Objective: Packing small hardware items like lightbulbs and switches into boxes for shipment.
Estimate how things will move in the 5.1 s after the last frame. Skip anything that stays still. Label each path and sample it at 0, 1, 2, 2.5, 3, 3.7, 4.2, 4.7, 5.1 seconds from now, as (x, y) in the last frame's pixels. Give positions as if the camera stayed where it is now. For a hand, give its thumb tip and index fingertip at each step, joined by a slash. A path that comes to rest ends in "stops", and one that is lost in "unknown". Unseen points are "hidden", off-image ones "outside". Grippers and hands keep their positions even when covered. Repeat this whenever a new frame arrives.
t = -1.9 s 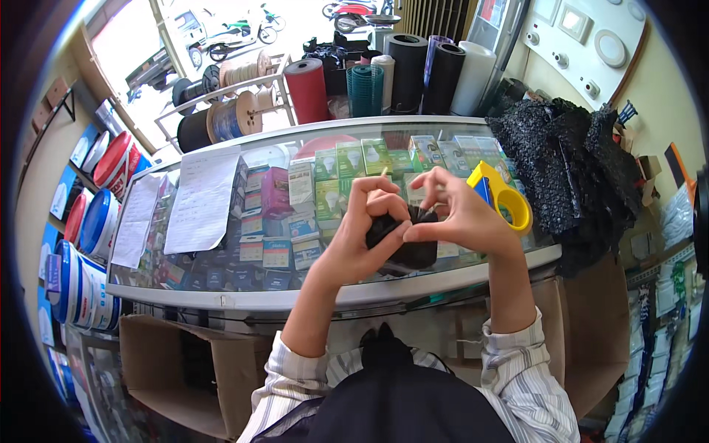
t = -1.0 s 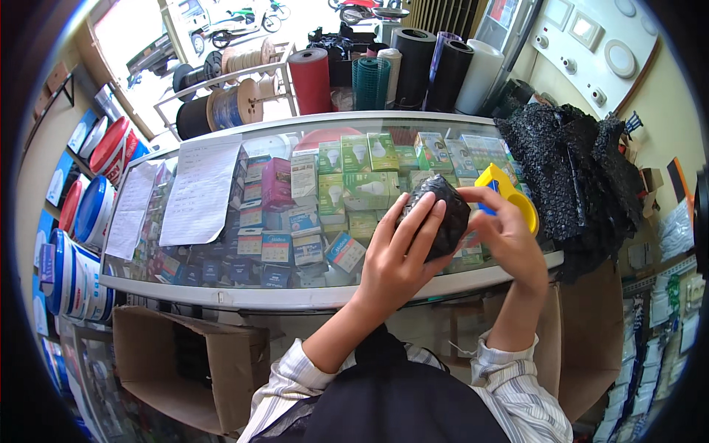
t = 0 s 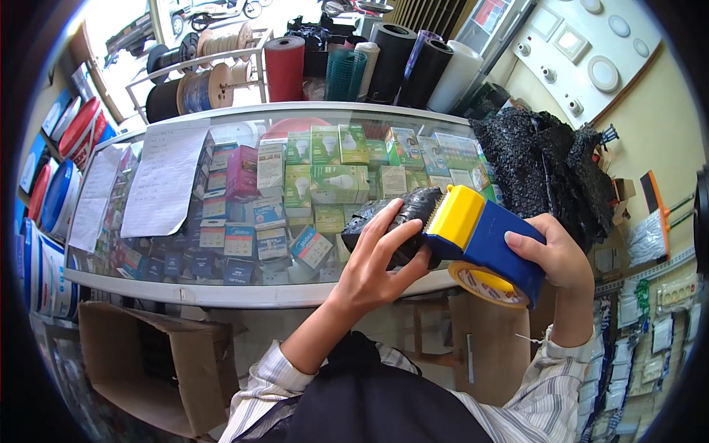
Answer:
black plastic-wrapped package: (393, 221) (403, 224) (388, 198) (384, 153) (287, 129) (327, 191) (339, 172) (328, 172) (355, 188)
blue and yellow tape dispenser: (485, 246) (472, 272) (454, 273) (455, 243) (485, 197) (500, 216) stops
left hand: (424, 261)/(419, 248) (415, 270)/(444, 209) (420, 233)/(433, 196) (418, 205)/(437, 183) (273, 139)/(226, 118) (263, 198)/(295, 179) (311, 296)/(230, 160) (345, 227)/(301, 152) (356, 239)/(321, 152)
right hand: (507, 238)/(497, 253) (494, 282)/(475, 276) (457, 279)/(458, 276) (455, 253)/(462, 249) (467, 206)/(487, 209) (399, 167)/(408, 73) (382, 109)/(375, 91) (370, 130)/(378, 67) (364, 192)/(356, 151)

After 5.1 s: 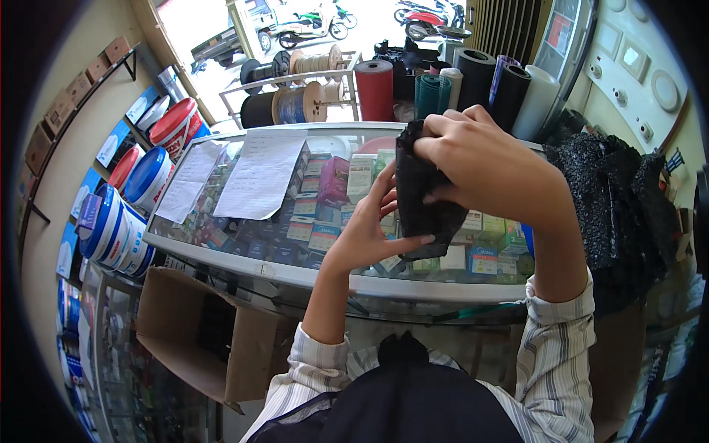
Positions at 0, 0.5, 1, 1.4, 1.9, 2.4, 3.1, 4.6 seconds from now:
black plastic-wrapped package: (427, 194) (429, 184) (446, 203) (434, 210) (431, 209) (432, 213) (432, 218) (444, 216)
left hand: (425, 240)/(402, 164) (424, 229)/(414, 168) (435, 253)/(420, 194) (436, 268)/(423, 196) (445, 271)/(426, 191) (437, 247)/(424, 201) (435, 237)/(429, 204) (456, 255)/(414, 154)
right hand: (432, 195)/(426, 161) (456, 164)/(455, 134) (447, 258)/(459, 202) (445, 258)/(446, 207) (441, 233)/(443, 206) (443, 222)/(451, 192) (434, 231)/(434, 184) (462, 187)/(457, 157)

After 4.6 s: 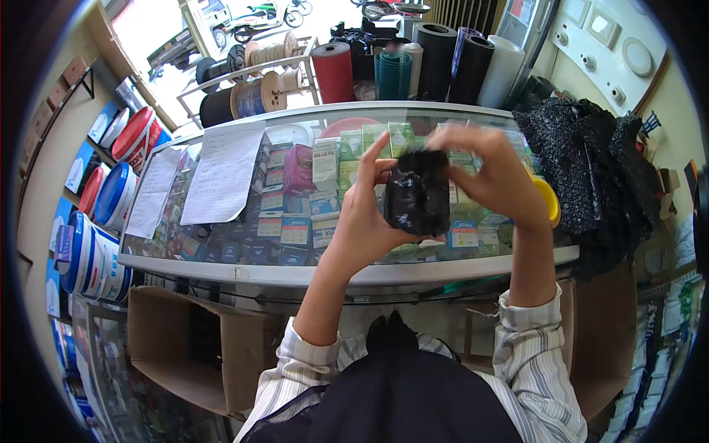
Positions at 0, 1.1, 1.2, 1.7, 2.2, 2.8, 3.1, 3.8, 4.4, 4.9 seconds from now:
black plastic-wrapped package: (418, 194) (398, 173) (401, 174) (410, 178) (419, 180) (427, 190) (433, 197) (420, 195) (426, 190) (430, 204)
blue and yellow tape dispenser: (545, 202) (545, 202) (545, 202) (545, 202) (545, 202) (545, 202) (545, 202) (545, 202) (545, 202) (524, 195)
left hand: (436, 234)/(378, 131) (397, 173)/(388, 165) (389, 174)/(386, 167) (406, 172)/(391, 162) (426, 183)/(412, 183) (426, 178)/(396, 146) (437, 179)/(432, 152) (415, 173)/(416, 163) (432, 212)/(422, 177) (435, 228)/(440, 208)
right hand: (434, 161)/(425, 130) (427, 185)/(423, 166) (422, 185)/(422, 159) (422, 178)/(422, 150) (420, 137)/(413, 119) (443, 168)/(427, 147) (458, 181)/(436, 160) (448, 204)/(439, 174) (471, 204)/(477, 179) (531, 199)/(532, 199)

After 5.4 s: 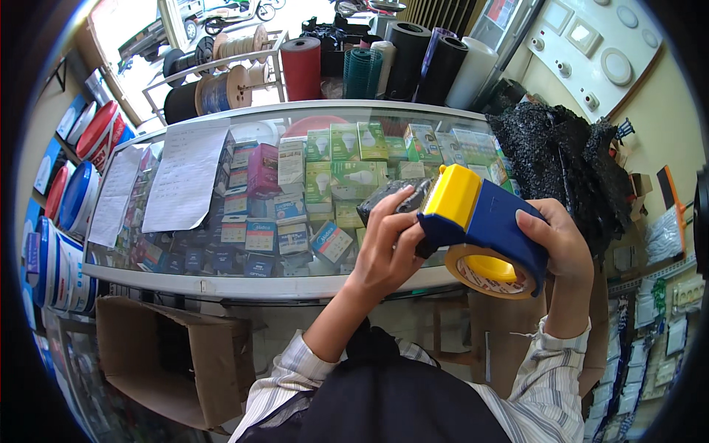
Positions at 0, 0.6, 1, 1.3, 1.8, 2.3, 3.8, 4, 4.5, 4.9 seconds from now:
black plastic-wrapped package: (397, 210) (404, 211) (410, 212) (413, 203) (394, 177) (383, 176) (403, 181) (396, 183) (409, 194) (472, 199)
blue and yellow tape dispenser: (483, 230) (497, 230) (497, 241) (472, 234) (469, 254) (430, 241) (446, 264) (441, 274) (448, 273) (502, 222)
left hand: (430, 236)/(425, 222) (432, 234)/(428, 224) (442, 231)/(425, 186) (420, 230)/(433, 176) (401, 203)/(409, 153) (398, 206)/(399, 158) (420, 201)/(420, 158) (412, 199)/(410, 157) (430, 218)/(430, 174) (462, 213)/(490, 182)
right hand: (516, 211)/(495, 228) (537, 221)/(515, 228) (515, 242)/(503, 242) (490, 257)/(472, 231) (493, 254)/(473, 245) (440, 259)/(434, 248) (450, 273)/(449, 271) (444, 293)/(445, 285) (449, 283)/(453, 282) (482, 232)/(502, 236)

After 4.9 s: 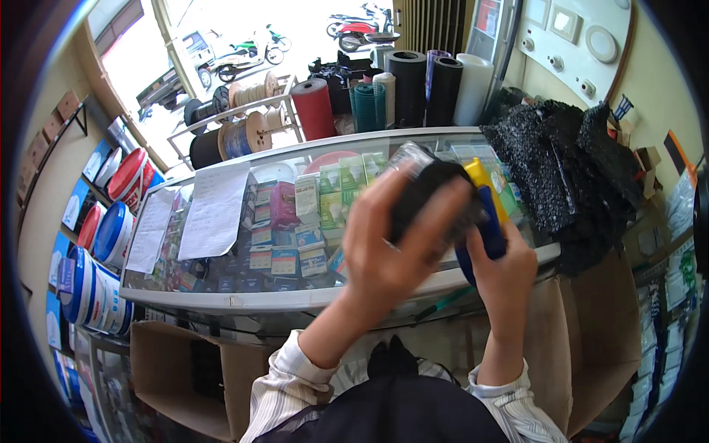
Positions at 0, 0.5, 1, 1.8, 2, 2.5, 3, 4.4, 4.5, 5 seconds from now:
black plastic-wrapped package: (430, 197) (365, 199) (345, 211) (187, 349) (174, 372) (221, 361) (271, 362) hidden hidden hidden
blue and yellow tape dispenser: (483, 219) (497, 211) (493, 222) stops
small black bubble wrap sheet: hidden hidden hidden hidden hidden hidden hidden (624, 172) (624, 172) (602, 149)
left hand: (430, 212)/(435, 178) (362, 197)/(337, 165) (320, 215)/(312, 180) (179, 357)/(160, 351) (166, 376)/(153, 373) (217, 366)/(213, 365) (265, 373)/(260, 365) (418, 268)/(419, 251) (487, 245)/(487, 229) (565, 183)/(568, 171)
right hand: (466, 231)/(489, 233) (481, 222)/(502, 226) (349, 263)/(362, 188) (198, 355)/(180, 319) (182, 378)/(164, 346) (227, 363)/(208, 351) (268, 352)/(263, 345) (542, 273)/(550, 256) (612, 213)/(620, 207) (599, 178)/(599, 160)

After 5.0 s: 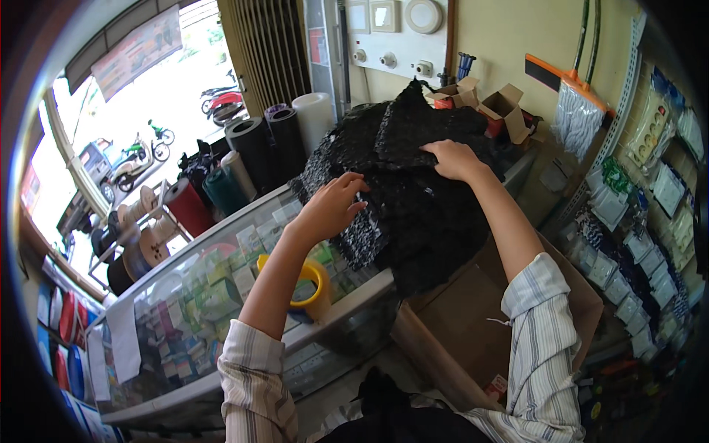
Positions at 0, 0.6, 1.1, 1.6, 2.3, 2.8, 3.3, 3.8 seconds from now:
large handwritten paper list: (123, 338) (123, 338) (123, 338) (123, 338) (125, 340) (155, 326) (235, 299) (235, 302)
small black bubble wrap sheet: (421, 131) (420, 121) (406, 118) (409, 132) stops
left hand: (363, 205)/(364, 189) (374, 185)/(379, 181) (378, 177)/(382, 162) (284, 266)/(287, 254) (157, 363)/(141, 362) (194, 349)/(185, 342) (307, 363)/(286, 334) (262, 350)/(255, 336)
right hand: (429, 164)/(425, 145) (424, 145)/(425, 132) (417, 158)/(423, 129) (299, 338)/(269, 328) (182, 434)/outside (205, 431)/outside (215, 421)/(204, 428) (244, 421)/(221, 405)

